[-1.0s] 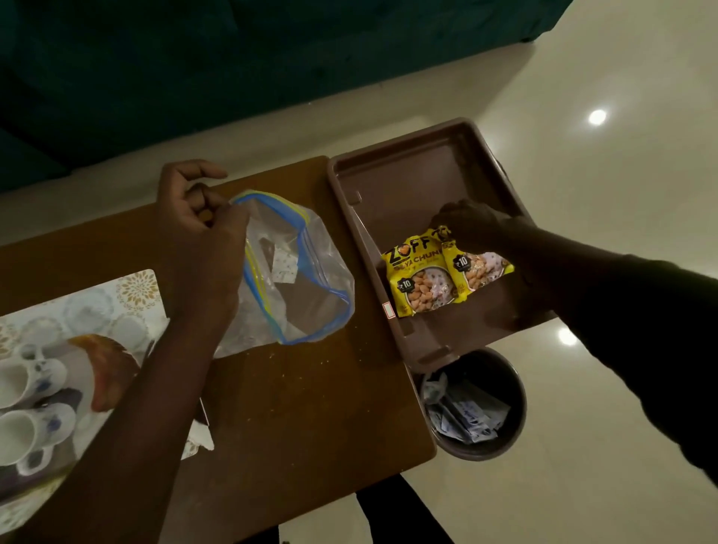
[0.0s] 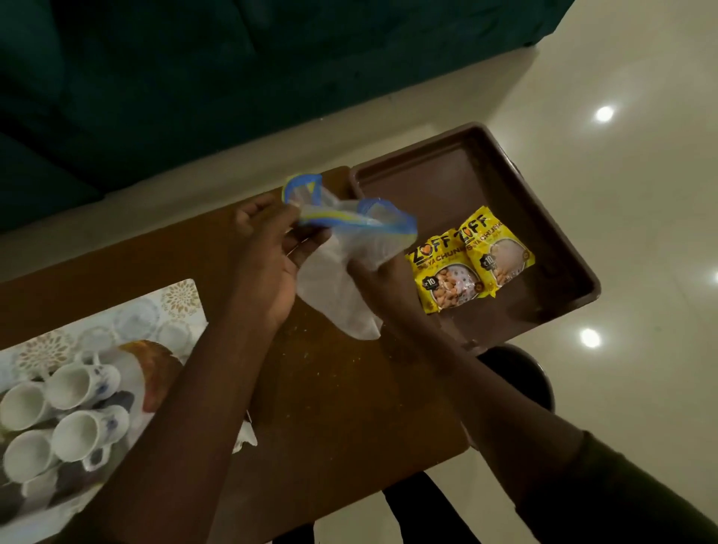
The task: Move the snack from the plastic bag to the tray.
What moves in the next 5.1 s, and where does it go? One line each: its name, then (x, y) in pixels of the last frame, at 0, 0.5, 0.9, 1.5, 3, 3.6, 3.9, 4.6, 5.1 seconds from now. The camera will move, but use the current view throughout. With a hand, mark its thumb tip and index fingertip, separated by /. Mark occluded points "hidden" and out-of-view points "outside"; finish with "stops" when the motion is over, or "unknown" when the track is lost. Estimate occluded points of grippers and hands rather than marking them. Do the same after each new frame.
clear zip bag with blue seal: (346, 260) (323, 301) (309, 307) (329, 342) (324, 267) (359, 269) (381, 291) (592, 355) (485, 397)
left hand: (296, 205)/(280, 195) (258, 299)/(261, 273) (217, 302)/(195, 278) (204, 359)/(269, 311) (291, 304)/(257, 214) (310, 301)/(310, 286) (384, 319)/(386, 296) (545, 377)/(544, 344) (512, 343)/(516, 327)
right hand: (349, 258)/(353, 246) (336, 272)/(334, 256) (353, 296)/(349, 254) (364, 294)/(346, 260) (368, 291)/(368, 258) (398, 256)/(403, 248) (369, 295)/(385, 280) (603, 376)/(623, 365) (518, 396)/(556, 394)

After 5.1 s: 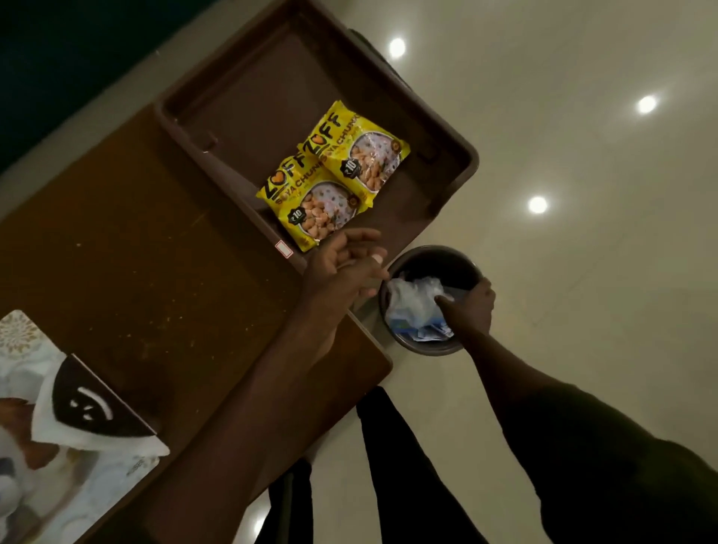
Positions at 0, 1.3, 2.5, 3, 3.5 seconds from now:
clear zip bag with blue seal: (415, 307) (404, 297) (404, 297) (404, 297) hidden
yellow Zoff soya chunks packet: (313, 200) (312, 196) (199, 163) outside outside
yellow Zoff soya chunks packet: (359, 150) (351, 149) (300, 104) (20, 208) outside
left hand: (377, 257)/(379, 236) (293, 194)/(273, 154) (181, 163)/(161, 157) outside outside
right hand: (437, 297)/(474, 281) (340, 167)/(359, 112) (297, 124)/(287, 87) outside/(42, 162) outside

